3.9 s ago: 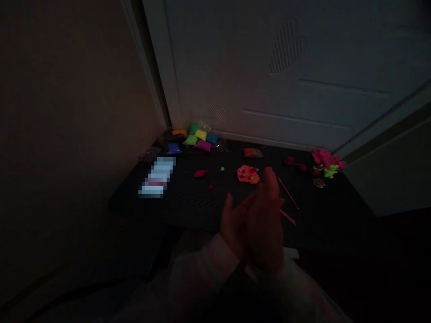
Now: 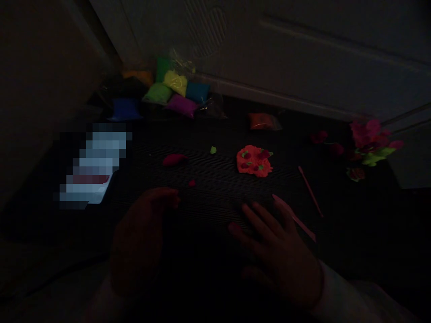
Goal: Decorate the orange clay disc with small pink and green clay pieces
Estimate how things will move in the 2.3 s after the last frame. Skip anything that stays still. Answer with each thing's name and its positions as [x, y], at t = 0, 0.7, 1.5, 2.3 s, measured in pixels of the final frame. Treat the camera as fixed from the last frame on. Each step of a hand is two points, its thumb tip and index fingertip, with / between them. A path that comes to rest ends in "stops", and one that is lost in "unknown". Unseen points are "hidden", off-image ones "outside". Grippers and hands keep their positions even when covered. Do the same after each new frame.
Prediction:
small rolled dark pink clay piece: [233, 229] [231, 226] hidden [236, 213]
right hand: [245, 261]/[231, 222] [240, 260]/[228, 219] [235, 257]/[227, 214] [254, 238]/[251, 200]

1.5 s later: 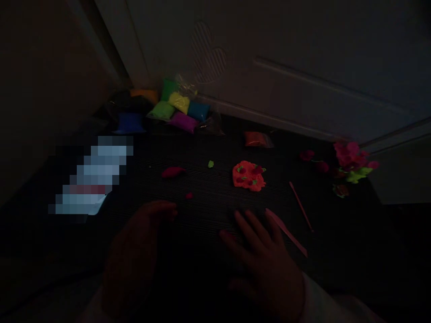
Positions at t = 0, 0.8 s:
right hand: [230, 273]/[223, 228] [248, 253]/[246, 214]

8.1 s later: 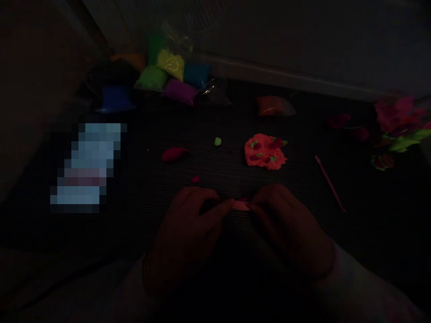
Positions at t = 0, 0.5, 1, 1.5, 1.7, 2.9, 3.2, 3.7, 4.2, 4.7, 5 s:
pink plastic clay knife: [246, 207] [242, 205] [240, 215] hidden hidden [247, 211] [246, 213] [247, 213] [247, 209] [244, 220] [242, 219]
small rolled dark pink clay piece: [231, 202] [228, 204] [234, 216] hidden hidden [232, 217] hidden hidden hidden [238, 213] [239, 212]
left hand: [216, 214]/[233, 201] [221, 217]/[231, 204] [214, 214]/[227, 200] [229, 233]/[243, 217] [233, 237]/[245, 214] [229, 239]/[238, 221] [229, 237]/[239, 221] [232, 238]/[241, 221] [231, 240]/[239, 221] [220, 242]/[227, 231] [220, 238]/[235, 220]
right hand: [252, 206]/[248, 207] [248, 206]/[247, 210] [251, 218]/[245, 215] [254, 230]/[244, 226] [261, 239]/[248, 237] [258, 212]/[251, 211] [258, 212]/[253, 213] [257, 210]/[255, 211] [256, 207]/[255, 210] [252, 217]/[253, 218] [251, 216]/[251, 220]

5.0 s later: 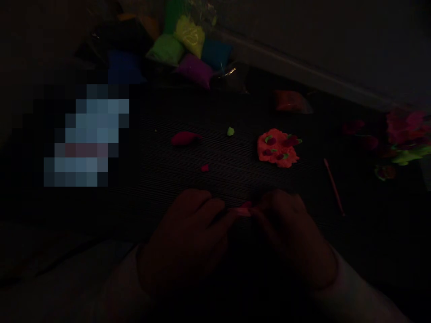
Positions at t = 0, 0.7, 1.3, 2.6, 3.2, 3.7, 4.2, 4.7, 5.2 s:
pink plastic clay knife: [246, 213] [259, 217] [271, 221] [251, 216] [250, 219] [245, 223] [242, 228] [291, 202] [299, 209]
small rolled dark pink clay piece: [246, 205] [243, 210] [240, 213] hidden [237, 217] [238, 216] [236, 220] [238, 216] [238, 213]
left hand: [225, 229]/[242, 212] [231, 227]/[245, 210] [229, 223]/[239, 205] [228, 237]/[236, 223] [217, 224]/[224, 219] [216, 223]/[223, 215] [215, 221]/[222, 216] [224, 235]/[242, 220] [228, 246]/[240, 219]
right hand: [255, 211]/[255, 215] [254, 218]/[255, 220] [283, 228]/[273, 223] [266, 227]/[251, 214] [268, 230]/[251, 217] [262, 235]/[243, 221] [256, 242]/[238, 229] [298, 217]/[290, 200] [248, 226]/[244, 201]

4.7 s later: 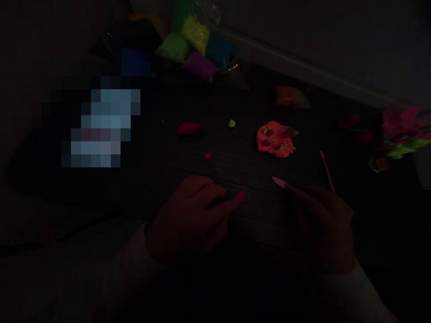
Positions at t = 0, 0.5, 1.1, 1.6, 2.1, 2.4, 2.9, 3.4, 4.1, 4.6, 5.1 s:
pink plastic clay knife: [288, 188] [296, 195] stops
small rolled dark pink clay piece: [238, 197] [239, 197] hidden hidden [236, 200] [236, 201] [234, 203] hidden hidden [225, 217] [225, 213]
left hand: [225, 214]/[242, 201] [228, 225]/[240, 202] [233, 228]/[240, 199] [232, 230]/[236, 205] [230, 233]/[236, 207] [227, 233]/[233, 211] [227, 233]/[232, 211] [227, 232]/[229, 216] [222, 227]/[221, 218] [219, 226]/[219, 219] [215, 221]/[216, 223]
right hand: [295, 203]/[287, 187] [248, 210]/[244, 187] [245, 213]/[240, 193] [240, 219]/[236, 197] [242, 215]/[239, 193] [237, 222]/[234, 198] [240, 218]/[239, 196] [233, 230]/[231, 207] [233, 232]/[230, 208] [226, 241]/[218, 220] [228, 222]/[229, 208]

